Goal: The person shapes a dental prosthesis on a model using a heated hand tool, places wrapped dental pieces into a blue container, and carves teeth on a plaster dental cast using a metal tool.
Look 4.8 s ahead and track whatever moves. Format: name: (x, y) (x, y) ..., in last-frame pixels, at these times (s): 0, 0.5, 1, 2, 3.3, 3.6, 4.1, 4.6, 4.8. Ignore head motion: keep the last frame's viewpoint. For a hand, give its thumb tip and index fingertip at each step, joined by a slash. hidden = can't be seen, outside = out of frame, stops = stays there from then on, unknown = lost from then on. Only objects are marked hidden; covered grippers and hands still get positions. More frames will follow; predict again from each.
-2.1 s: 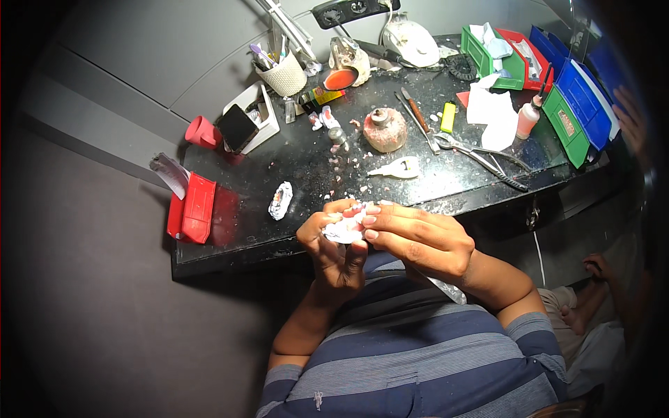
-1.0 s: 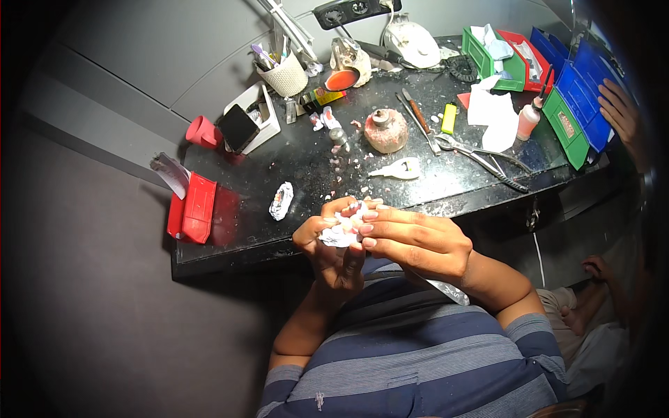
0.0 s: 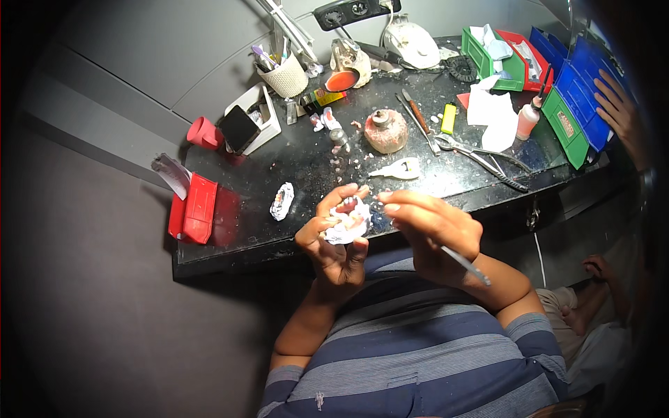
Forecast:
white plaster dental cast with pink wax and teeth: (347, 222) (344, 223) (344, 224) (350, 223) (351, 229) (351, 239) stops
flat metal carving tool: (452, 254) (426, 278) (425, 277) (445, 250) (481, 197) (440, 233) (430, 235) (429, 223) (423, 209)
left hand: (371, 238)/(333, 215) (368, 236)/(329, 219) (370, 238)/(334, 221) (364, 243)/(334, 210) (340, 245)/(342, 204) (323, 225)/(364, 205) (324, 224)/(365, 199) (327, 223)/(362, 201) (328, 225)/(355, 197)
right hand: (404, 214)/(396, 202) (380, 246)/(368, 229) (381, 244)/(367, 229) (389, 233)/(385, 221) (438, 208)/(429, 200) (396, 238)/(391, 221) (382, 244)/(380, 233) (387, 240)/(383, 233) (400, 228)/(393, 228)

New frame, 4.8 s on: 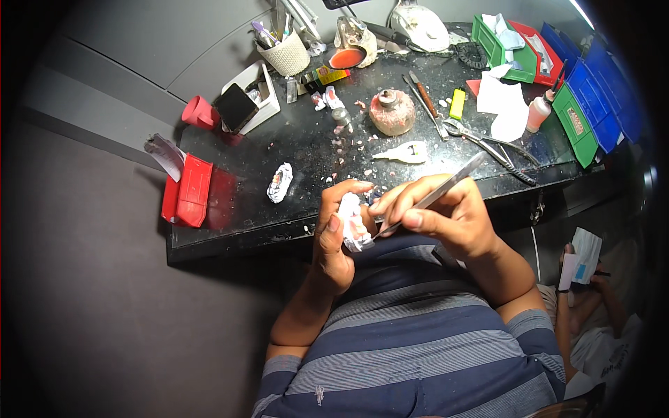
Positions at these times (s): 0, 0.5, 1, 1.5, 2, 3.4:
white plaster dental cast with pink wax and teeth: (355, 222) (350, 207) (350, 217) (350, 214) stops
flat metal carving tool: (433, 196) (472, 206) (442, 272) (441, 274) (468, 257) (443, 256)
left hand: (330, 209)/(359, 180) (339, 216)/(342, 181) (367, 233)/(332, 209) (365, 233)/(331, 205) (363, 231)/(334, 202) (332, 218)/(334, 184)
right hand: (408, 215)/(399, 215) (422, 204)/(419, 190) (392, 236)/(382, 218) (395, 237)/(383, 218) (407, 213)/(405, 202) (391, 231)/(385, 212)

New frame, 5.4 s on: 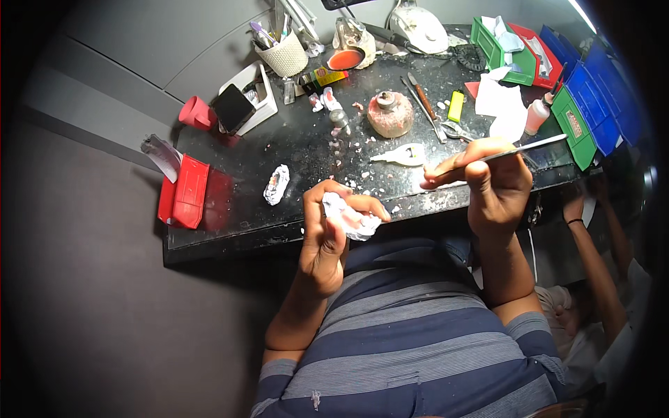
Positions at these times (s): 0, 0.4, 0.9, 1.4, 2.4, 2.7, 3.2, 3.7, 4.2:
white plaster dental cast with pink wax and teeth: (350, 217) (351, 223) (353, 232) (361, 219) (330, 175) (332, 174) (331, 173) (466, 258) (552, 252)
flat metal carving tool: (500, 155) (451, 264) (449, 267) (497, 228) (413, 201) (410, 169) (389, 207) (629, 276) hidden
left hand: (332, 222)/(352, 185) (324, 217)/(348, 178) (314, 212)/(365, 191) (330, 210)/(365, 179) (316, 177)/(313, 162) (325, 175)/(315, 162) (323, 176)/(314, 163) (464, 272)/(487, 231) (566, 237)/(575, 227)
right hand: (462, 169)/(455, 162) (392, 245)/(383, 231) (389, 255)/(383, 247) (448, 188)/(438, 179) (386, 189)/(380, 178) (383, 168)/(379, 160) (385, 205)/(380, 195) (624, 254)/(619, 234) unknown

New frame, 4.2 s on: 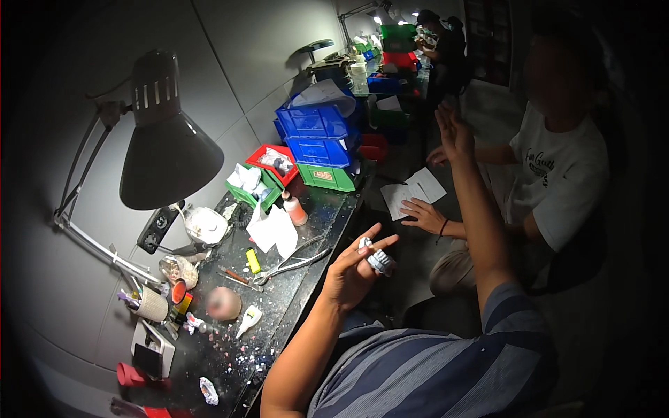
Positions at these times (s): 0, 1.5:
white plaster dental cast with pink wax and teeth: (377, 259) (353, 277)
left hand: (364, 246)/(379, 224) (327, 256)/(364, 255)
right hand: (453, 109)/(447, 103) (369, 196)/(358, 200)

